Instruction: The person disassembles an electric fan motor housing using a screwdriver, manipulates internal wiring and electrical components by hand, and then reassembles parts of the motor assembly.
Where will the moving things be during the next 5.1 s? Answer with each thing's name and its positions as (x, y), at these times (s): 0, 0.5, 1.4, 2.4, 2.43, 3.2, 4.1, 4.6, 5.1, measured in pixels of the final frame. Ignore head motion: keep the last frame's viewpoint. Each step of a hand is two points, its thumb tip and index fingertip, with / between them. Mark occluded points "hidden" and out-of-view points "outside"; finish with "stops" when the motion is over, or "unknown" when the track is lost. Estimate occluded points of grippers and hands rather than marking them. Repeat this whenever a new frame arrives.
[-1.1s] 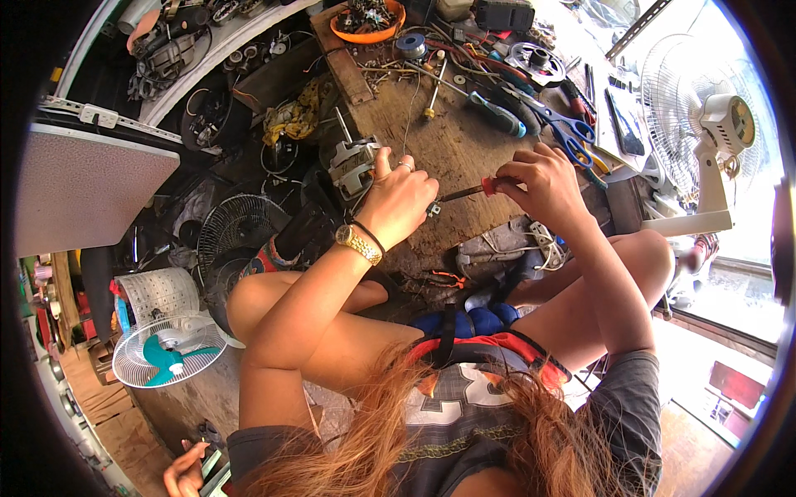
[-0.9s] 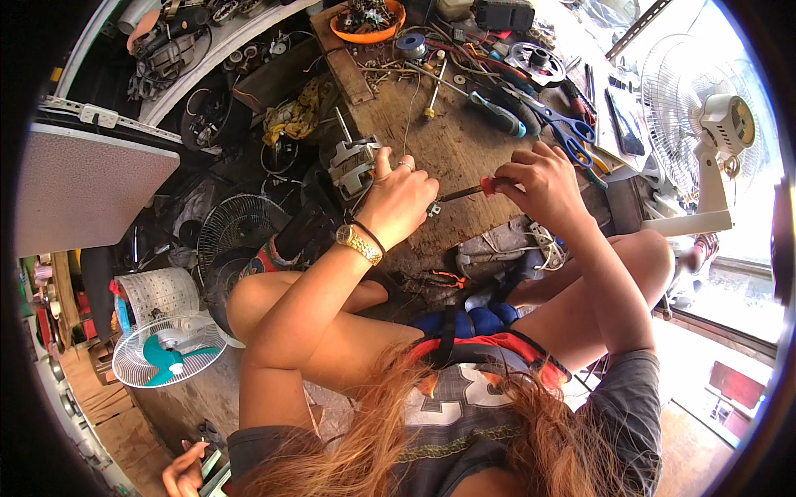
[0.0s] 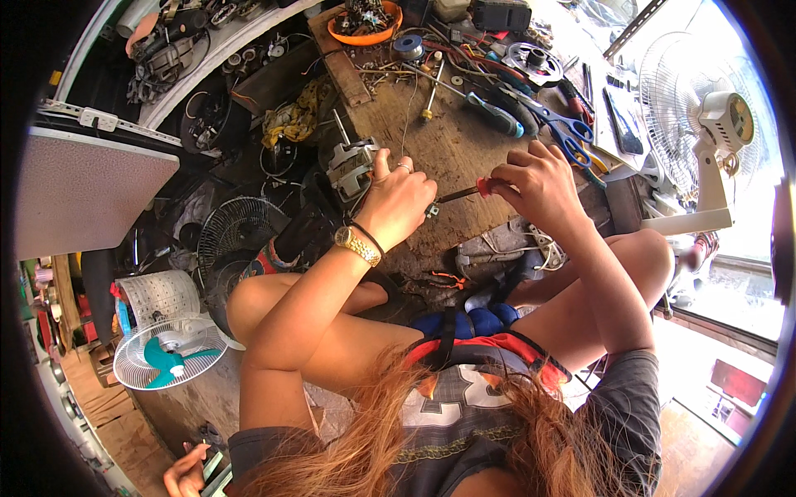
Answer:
red-handled soldering iron: (483, 188) (484, 187) (517, 201) (491, 223) stops
left hand: (418, 212)/(421, 198) (417, 212)/(421, 197) (408, 197)/(413, 191) (425, 207)/(436, 190) stops

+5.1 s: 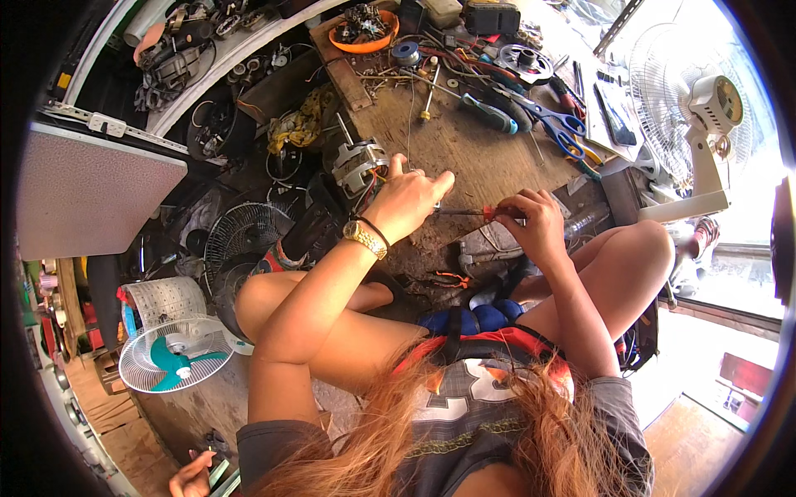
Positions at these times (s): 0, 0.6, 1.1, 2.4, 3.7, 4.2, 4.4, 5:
left hand: (429, 203)/(439, 188) (418, 212)/(427, 189) stops

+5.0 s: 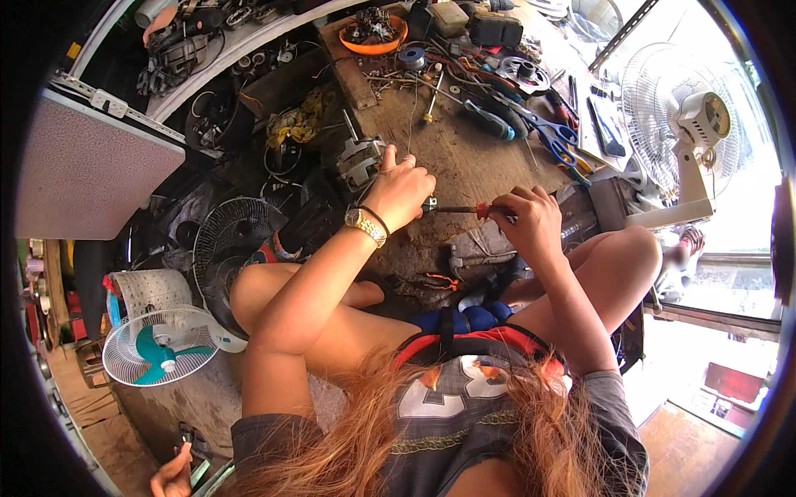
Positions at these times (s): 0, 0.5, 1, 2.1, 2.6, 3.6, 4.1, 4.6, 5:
red-handled soldering iron: (483, 210) (545, 156) (584, 59) (553, 45) stops
blue spool of solder wire: (412, 58) (412, 58) (412, 58) (410, 58) (479, 25) (567, 70) (581, 68) (531, 111) (532, 95)
left hand: (415, 209)/(420, 191) (410, 211)/(421, 188) (397, 180)/(408, 159) (423, 133)/(400, 111) (417, 68)/(437, 86) (551, 104)/(533, 101) (538, 122)/(534, 115) (495, 82)/(486, 80) (506, 133)/(501, 132)
right hand: (498, 215)/(500, 206) (561, 165)/(559, 155) (585, 70)/(589, 62) (418, 70)/(410, 55) (492, 26)/(483, 28) (550, 87)/(558, 78) (590, 78)/(576, 74) (545, 119)/(536, 109) (525, 109)/(533, 100)

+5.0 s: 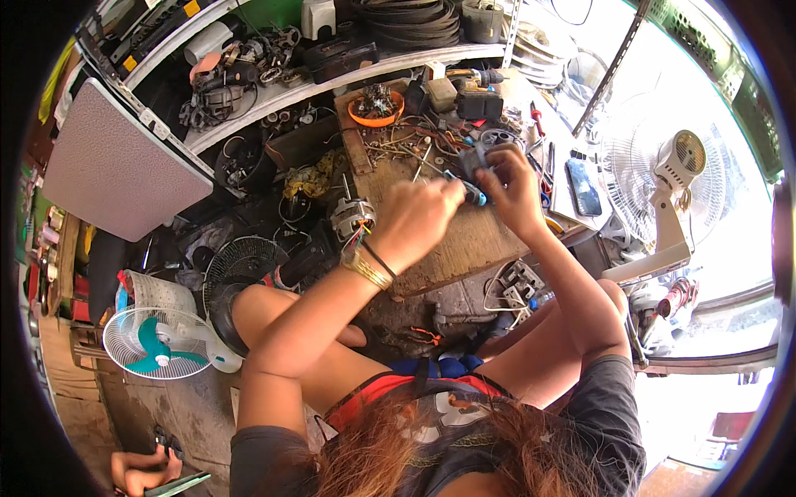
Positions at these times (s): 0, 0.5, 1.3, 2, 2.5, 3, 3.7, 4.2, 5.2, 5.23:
blue spool of solder wire: (478, 163) (446, 209) (397, 202) (396, 133) stops
small black capacitor: (401, 256) (401, 256) (401, 256) (401, 256) (407, 256) (357, 250) (187, 58) (287, 107) (382, 163) (382, 164)
fan motor on black stand: (353, 221) (353, 221) (353, 221) (359, 220) (361, 225) (329, 223) (141, 80) (224, 47) (370, 199) (370, 200)
left hand: (456, 196)/(454, 195) (404, 195)/(407, 176) (409, 221)/(403, 196) (356, 238)/(362, 193) (343, 252)/(342, 204) (309, 237)/(311, 209) (132, 115)/(135, 88) (141, 42)/(184, 15) (359, 229)/(376, 215) (358, 229)/(375, 215)
right hand: (478, 175)/(488, 167) (462, 207)/(453, 217) (410, 208)/(415, 204) (396, 142)/(402, 131) (401, 270)/(400, 245) (359, 261)/(356, 237) (180, 101)/(159, 39) unknown

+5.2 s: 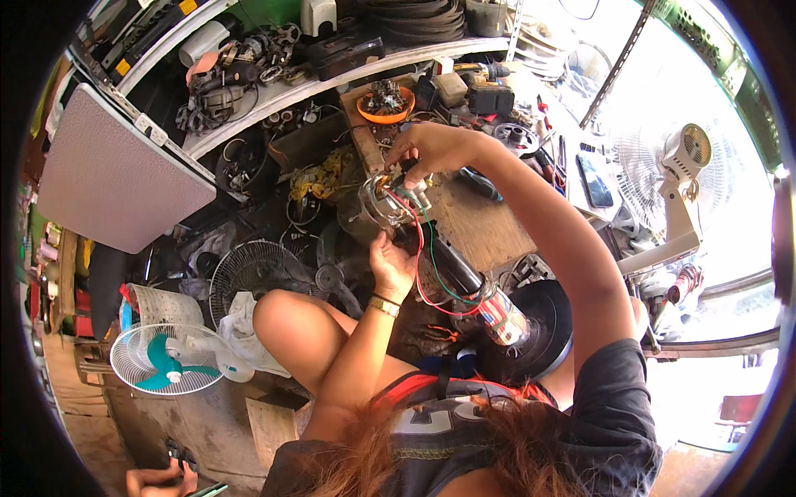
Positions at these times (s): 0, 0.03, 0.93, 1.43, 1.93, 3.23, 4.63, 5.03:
small black capacitor: (409, 163) (409, 164) (350, 124) (390, 128) (394, 152) (422, 181) (427, 182) (417, 186)
fan motor on black stand: (392, 200) (391, 201) (375, 213) (382, 207) stops
left hand: (379, 231)/(396, 215) (378, 231)/(394, 216) (368, 236)/(374, 230) (380, 169)/(377, 156) (368, 171)/(373, 163) (403, 188)/(395, 185) (368, 187)/(377, 183) (391, 181)/(396, 178)
right hand: (410, 191)/(386, 167) (409, 192)/(385, 168) (339, 125)/(340, 132) (380, 124)/(381, 132) (389, 150)/(391, 151) (421, 180)/(423, 181) (425, 184)/(430, 180) (413, 195)/(414, 182)

